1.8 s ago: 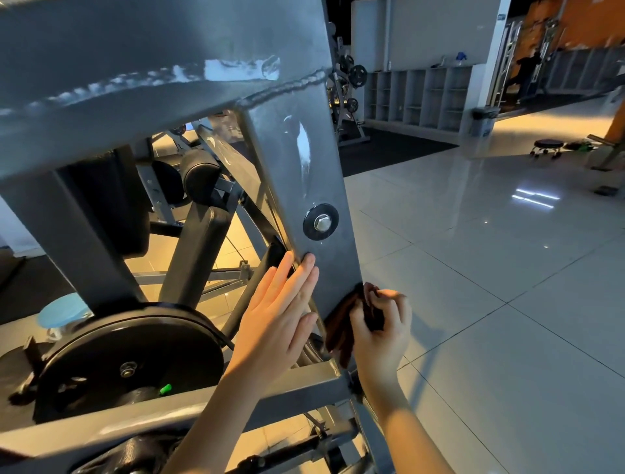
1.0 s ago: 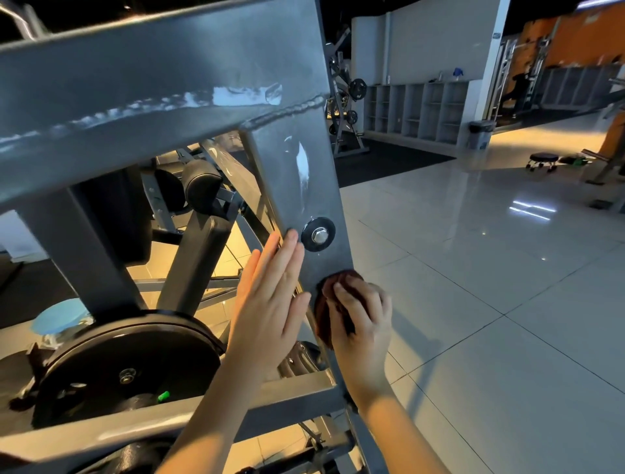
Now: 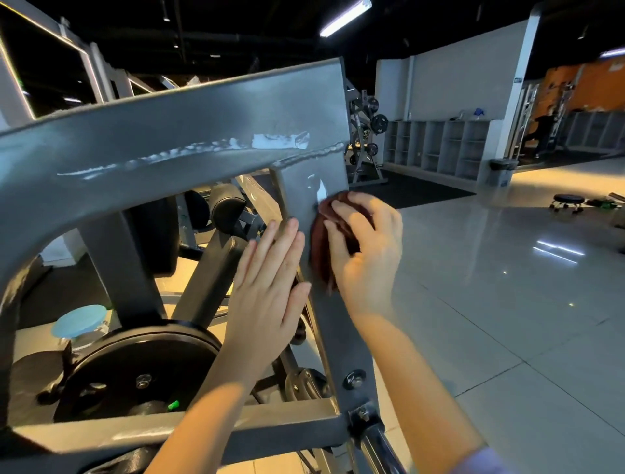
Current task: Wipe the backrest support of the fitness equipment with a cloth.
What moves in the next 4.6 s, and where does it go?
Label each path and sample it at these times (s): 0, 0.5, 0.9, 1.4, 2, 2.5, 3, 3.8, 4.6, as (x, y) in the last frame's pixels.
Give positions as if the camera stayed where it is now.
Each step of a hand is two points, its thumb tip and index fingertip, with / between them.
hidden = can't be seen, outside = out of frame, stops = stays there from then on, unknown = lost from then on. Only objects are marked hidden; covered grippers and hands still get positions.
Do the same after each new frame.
dark red-brown cloth: (334, 235) (325, 242) (325, 241) (325, 221) (329, 216) (325, 248) (312, 215) (312, 149) (286, 144)
left hand: (305, 269)/(295, 228) (299, 251)/(291, 209) (296, 251)/(293, 212) (296, 249)/(291, 211) (297, 248)/(293, 209) (297, 249)/(292, 209) (285, 221)/(272, 174) (221, 196)/(204, 145) (156, 196)/(162, 148)
right hand: (341, 223)/(344, 207) (328, 239)/(330, 226) (328, 235)/(328, 221) (328, 211)/(326, 200) (332, 204)/(333, 188) (326, 244)/(326, 228) (315, 209)/(313, 192) (311, 137)/(330, 109) (281, 129)/(306, 111)

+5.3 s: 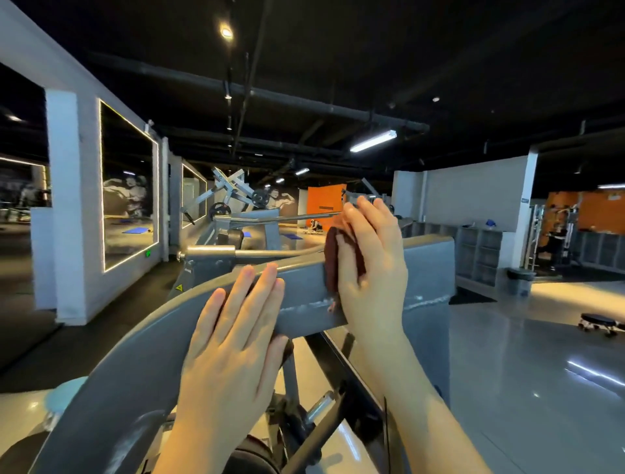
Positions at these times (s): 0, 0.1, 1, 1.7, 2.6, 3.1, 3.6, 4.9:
dark red-brown cloth: (342, 254) (333, 259) (280, 327) (245, 331) (338, 312) (384, 304) (369, 325) (422, 293)
left hand: (282, 322)/(274, 274) (277, 317)/(271, 270) (214, 327)/(205, 275) (207, 329)/(200, 277) (217, 334)/(214, 282) (257, 325)/(270, 281) (316, 326)/(319, 283) (325, 326)/(323, 283)
right hand: (350, 234)/(352, 207) (338, 254)/(339, 228) (268, 343)/(265, 315) (227, 337)/(229, 315) (337, 304)/(342, 281) (386, 298)/(396, 280) (371, 321)/(375, 300) (426, 282)/(434, 266)

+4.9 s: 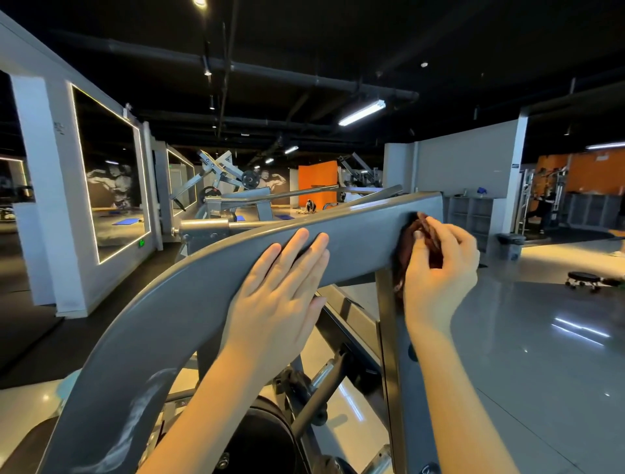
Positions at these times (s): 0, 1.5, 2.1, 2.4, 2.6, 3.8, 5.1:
dark red-brown cloth: (415, 249) (407, 263) (347, 267) (248, 315) (277, 281) (154, 369) (105, 452)
left hand: (322, 283)/(318, 244) (323, 282)/(317, 246) (265, 317)/(266, 276) (211, 341)/(226, 297) (149, 378)/(171, 322) (83, 461)/(94, 388) outside/(41, 436)
right hand: (418, 238)/(425, 222) (414, 261)/(412, 243) (351, 256)/(354, 234) (252, 307)/(251, 284) (278, 269)/(291, 243) (159, 365)/(164, 338) (114, 449)/(132, 418)

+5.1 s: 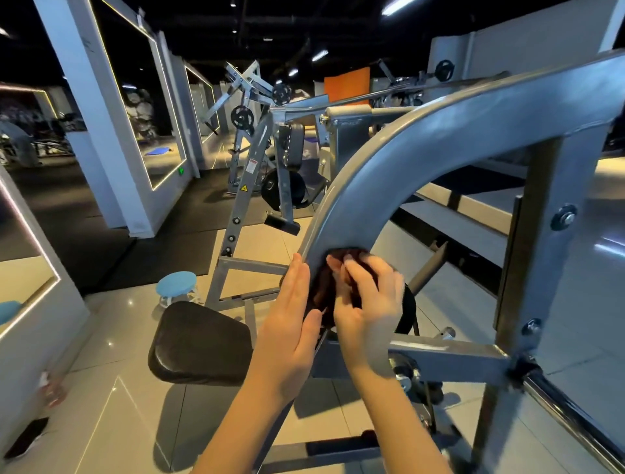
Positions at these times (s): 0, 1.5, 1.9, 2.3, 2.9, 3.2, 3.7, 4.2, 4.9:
dark red-brown cloth: (337, 279) (347, 263) (318, 277) (316, 285) (312, 269) (324, 310) (343, 331) (347, 347) (367, 360)
left hand: (319, 307)/(310, 259) (296, 317)/(293, 277) (289, 315)/(293, 279) (284, 309)/(294, 277) (283, 307)/(295, 275) (285, 310)/(291, 277) (299, 317)/(292, 276) (315, 322)/(293, 278) (341, 351)/(327, 310)
right hand: (345, 275)/(348, 258) (355, 260)/(363, 238) (330, 274)/(336, 253) (326, 282)/(330, 261) (321, 257)/(331, 240) (333, 306)/(337, 291) (347, 315)/(348, 305) (352, 337)/(349, 319) (367, 330)/(361, 325)

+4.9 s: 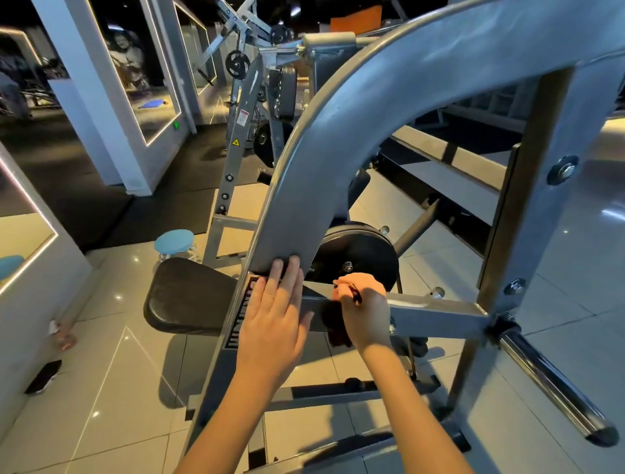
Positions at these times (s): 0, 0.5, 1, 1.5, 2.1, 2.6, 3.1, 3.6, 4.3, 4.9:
dark red-brown cloth: (342, 315) (354, 323) (363, 320) (371, 322) (369, 309) (387, 313) (374, 307) (363, 305) (374, 295) (390, 309)
left hand: (311, 305)/(298, 265) (333, 316)/(317, 293) (336, 311)/(318, 304) (342, 305)/(318, 301) (341, 304)/(321, 301) (334, 308)/(315, 300) (337, 311)/(314, 307) (335, 308)/(316, 302) (340, 306)/(319, 302) (342, 317)/(322, 301)
right hand: (343, 286)/(337, 281) (357, 297)/(349, 291) (371, 292)/(367, 283) (373, 302)/(368, 286) (362, 299)/(355, 286) (382, 296)/(369, 290) (373, 300)/(359, 300) (362, 304)/(358, 297) (367, 287)/(359, 295) (379, 285)/(374, 289)

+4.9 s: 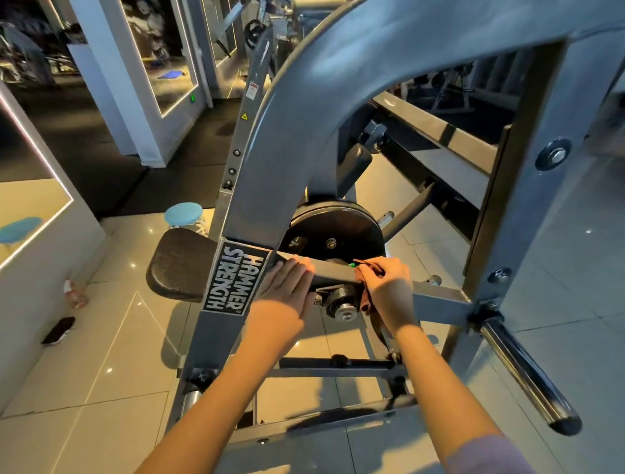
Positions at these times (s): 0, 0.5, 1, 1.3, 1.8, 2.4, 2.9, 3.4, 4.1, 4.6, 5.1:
dark red-brown cloth: (368, 285) (381, 286) (360, 276) (365, 277) (380, 292) (394, 298) (408, 298) (369, 290) stops
left hand: (315, 288)/(302, 273) (327, 282)/(320, 261) (350, 282)/(335, 275) (347, 281)/(330, 282) (345, 284)/(331, 279) (347, 284)/(333, 276) (347, 283)/(332, 274) (346, 285)/(332, 275) (347, 285)/(334, 271) stops
right hand: (358, 262)/(355, 266) (377, 267)/(372, 268) (352, 274)/(347, 266) (362, 263)/(355, 261) (380, 269)/(372, 264) (400, 282)/(394, 273) (412, 277)/(405, 271) (371, 273)/(361, 266) (365, 276)/(359, 269) (362, 255)/(362, 267) (366, 271)/(363, 269)

